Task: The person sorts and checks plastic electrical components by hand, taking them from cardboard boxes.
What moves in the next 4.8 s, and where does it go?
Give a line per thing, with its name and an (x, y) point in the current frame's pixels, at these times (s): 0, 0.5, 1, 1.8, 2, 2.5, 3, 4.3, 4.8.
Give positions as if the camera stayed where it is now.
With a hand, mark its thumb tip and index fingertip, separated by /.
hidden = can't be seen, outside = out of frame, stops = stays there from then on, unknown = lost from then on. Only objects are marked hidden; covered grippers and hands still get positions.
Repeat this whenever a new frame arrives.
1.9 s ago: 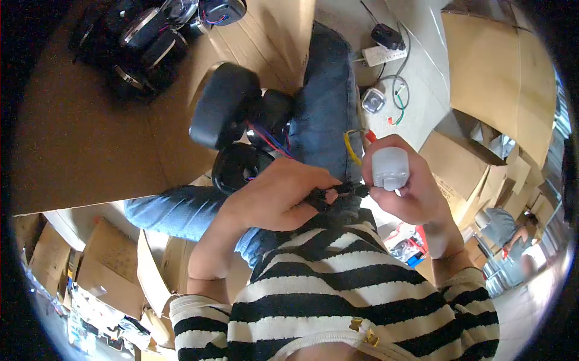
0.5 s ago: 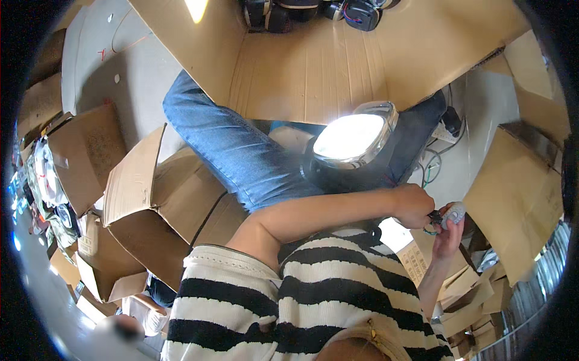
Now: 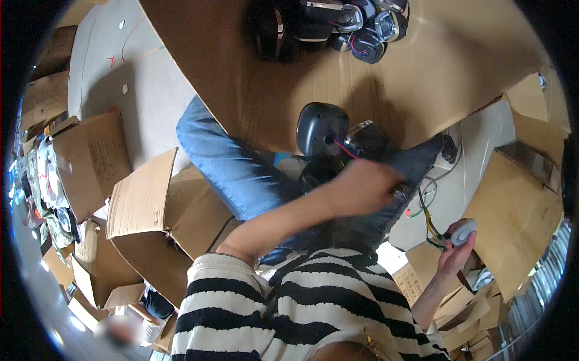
white handheld tester switch with wires: (463, 233) (457, 212) (457, 202) (451, 192) (445, 190) (436, 218) (437, 240) (408, 263) (409, 261)
bunch of black wired headlights: (335, 144) (346, 103) (342, 73) (343, 65) (332, 48) (381, 107) (387, 144) (366, 182) (364, 179)
left hand: (394, 194)/(393, 184) (361, 71)/(365, 81) (353, 44)/(350, 41) (343, 44)/(344, 42) (352, 71)/(351, 67) (397, 175)/(397, 160) (401, 219)/(407, 211) (373, 269)/(392, 263) (366, 271)/(388, 262)
right hand: (472, 232)/(465, 221) (468, 207)/(456, 204) (468, 198)/(456, 196) (464, 185)/(444, 189) (451, 186)/(438, 189) (425, 228)/(431, 204) (424, 251)/(431, 230) (398, 272)/(407, 254) (406, 266)/(405, 253)

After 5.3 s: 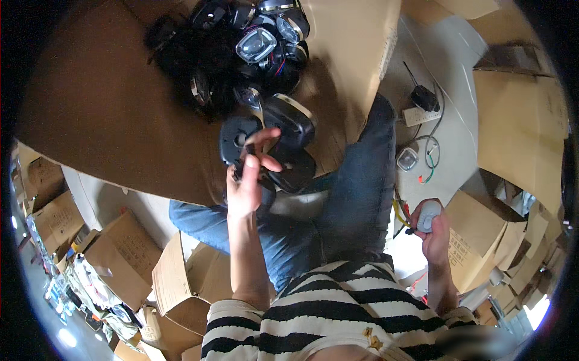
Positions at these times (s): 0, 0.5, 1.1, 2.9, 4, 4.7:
white handheld tester switch with wires: (428, 216) (427, 183) (427, 172) (407, 236) (431, 218) (443, 207)
bunch of black wired headlights: (269, 149) (287, 96) (271, 99) (323, 177) (312, 188) (337, 182)
left hand: (250, 154)/(275, 158) (279, 48)/(277, 57) (292, 62)/(285, 62) (348, 253)/(379, 230) (392, 238)/(399, 228) (407, 230)/(407, 226)
right hand: (436, 213)/(420, 208) (437, 177)/(420, 181) (436, 165)/(421, 170) (393, 253)/(398, 226) (427, 227)/(425, 211) (439, 212)/(440, 198)

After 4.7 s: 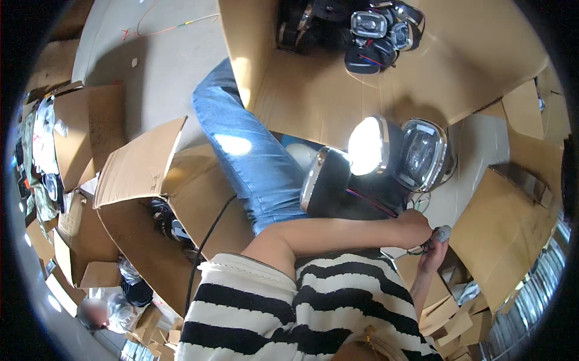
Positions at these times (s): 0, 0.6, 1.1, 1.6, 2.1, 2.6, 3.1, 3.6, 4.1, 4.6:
white handheld tester switch with wires: (441, 236) (460, 195) (449, 189) (431, 215) (430, 211) (434, 211) (437, 202) (457, 210) (451, 224) (456, 233)
bunch of black wired headlights: (373, 167) (353, 143) (148, 340) (167, 248) hidden hidden hidden hidden hidden hidden
bunch of black wired headlights: hidden hidden hidden (374, 62) (374, 62) (356, 66) (387, 89) (410, 135) (403, 143) (385, 151)
left hand: (412, 238)/(410, 235) (417, 196)/(416, 186) (167, 344)/(125, 341) (137, 247)/(141, 248) (311, 109)/(315, 96) (381, 82)/(379, 72) (409, 123)/(407, 128) (427, 199)/(428, 199) (431, 218)/(431, 216) (439, 227)/(435, 225)
right hand: (437, 238)/(440, 228) (468, 193)/(463, 182) (455, 191)/(453, 181) (423, 221)/(431, 206) (421, 216)/(431, 202) (426, 214)/(431, 203) (428, 206)/(434, 194) (445, 217)/(449, 201) (439, 232)/(446, 214) (457, 235)/(457, 224)

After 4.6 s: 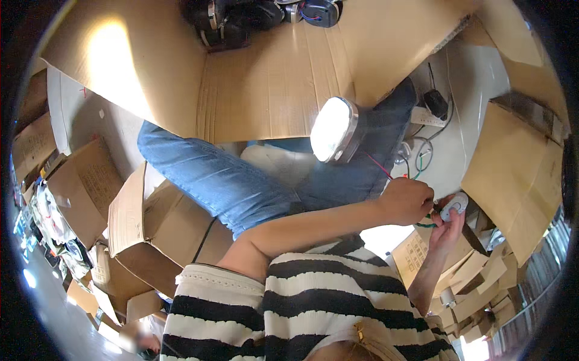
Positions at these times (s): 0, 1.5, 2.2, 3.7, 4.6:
white handheld tester switch with wires: (454, 207) (424, 155) (424, 159) (407, 225) (400, 232)
bunch of black wired headlights: (338, 131) (278, 57) (271, 43) (342, 144) (311, 159)
left hand: (428, 206)/(424, 202) (231, 57)/(233, 58) (231, 42)/(235, 44) (357, 226)/(377, 219) (343, 245)/(361, 233)
right hand: (454, 209)/(454, 195) (411, 163)/(419, 153) (412, 173)/(415, 148) (392, 240)/(401, 214) (397, 239)/(394, 223)

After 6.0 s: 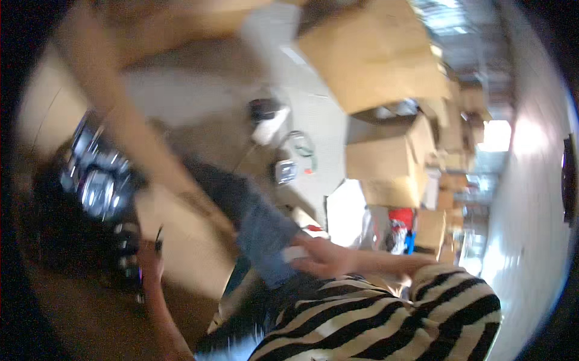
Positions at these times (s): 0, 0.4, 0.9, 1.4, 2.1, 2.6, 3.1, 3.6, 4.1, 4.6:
white handheld tester switch with wires: (294, 255) (311, 270) (316, 273) (327, 258) (337, 258) (336, 264) (336, 260) (352, 230) (338, 199) (278, 184)
bunch of black wired headlights: (127, 257) (155, 239) (201, 280) (230, 264) (253, 292) (269, 298) (259, 298) (248, 286) (240, 313) outside
left hand: (158, 242)/(153, 243) (140, 250)/(138, 238) (177, 293)/(166, 268) (246, 271)/(243, 259) (305, 292)/(309, 274) (319, 295)/(323, 280) (322, 293)/(323, 277) (338, 270)/(337, 256) (314, 317)/(305, 306) unknown
right hand: (296, 265)/(292, 256) (312, 280)/(306, 266) (323, 283)/(314, 268) (331, 270)/(321, 254) (339, 275)/(327, 262) (340, 279)/(326, 266) (341, 273)/(326, 259) (354, 240)/(346, 231) (346, 190)/(331, 188) (275, 186)/(260, 179)

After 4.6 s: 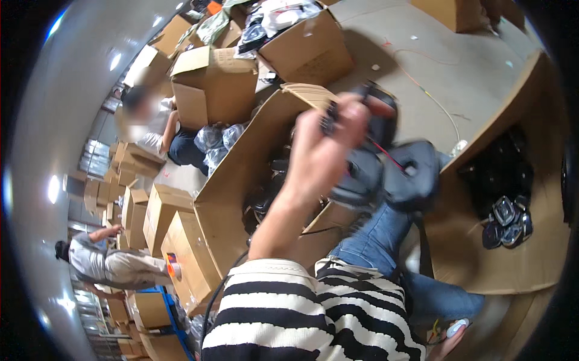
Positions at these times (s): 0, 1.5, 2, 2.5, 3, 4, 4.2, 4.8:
white handheld tester switch with wires: (457, 329) hidden (426, 348) (416, 347) (417, 346) (428, 341) (428, 344) (434, 341)
bunch of black wired headlights: (380, 158) (317, 168) (317, 168) hidden hidden hidden hidden hidden
large open cardboard box of headlights: (502, 194) (502, 194) (502, 194) (528, 199) (519, 202) (534, 214) (526, 204) (526, 204)
right hand: (465, 326)/(463, 320) (439, 343)/(438, 342) (433, 341)/(432, 339) (419, 348)/(421, 345) (416, 351)/(418, 349) (422, 339)/(434, 338) (423, 343)/(433, 342) (432, 339)/(438, 338)

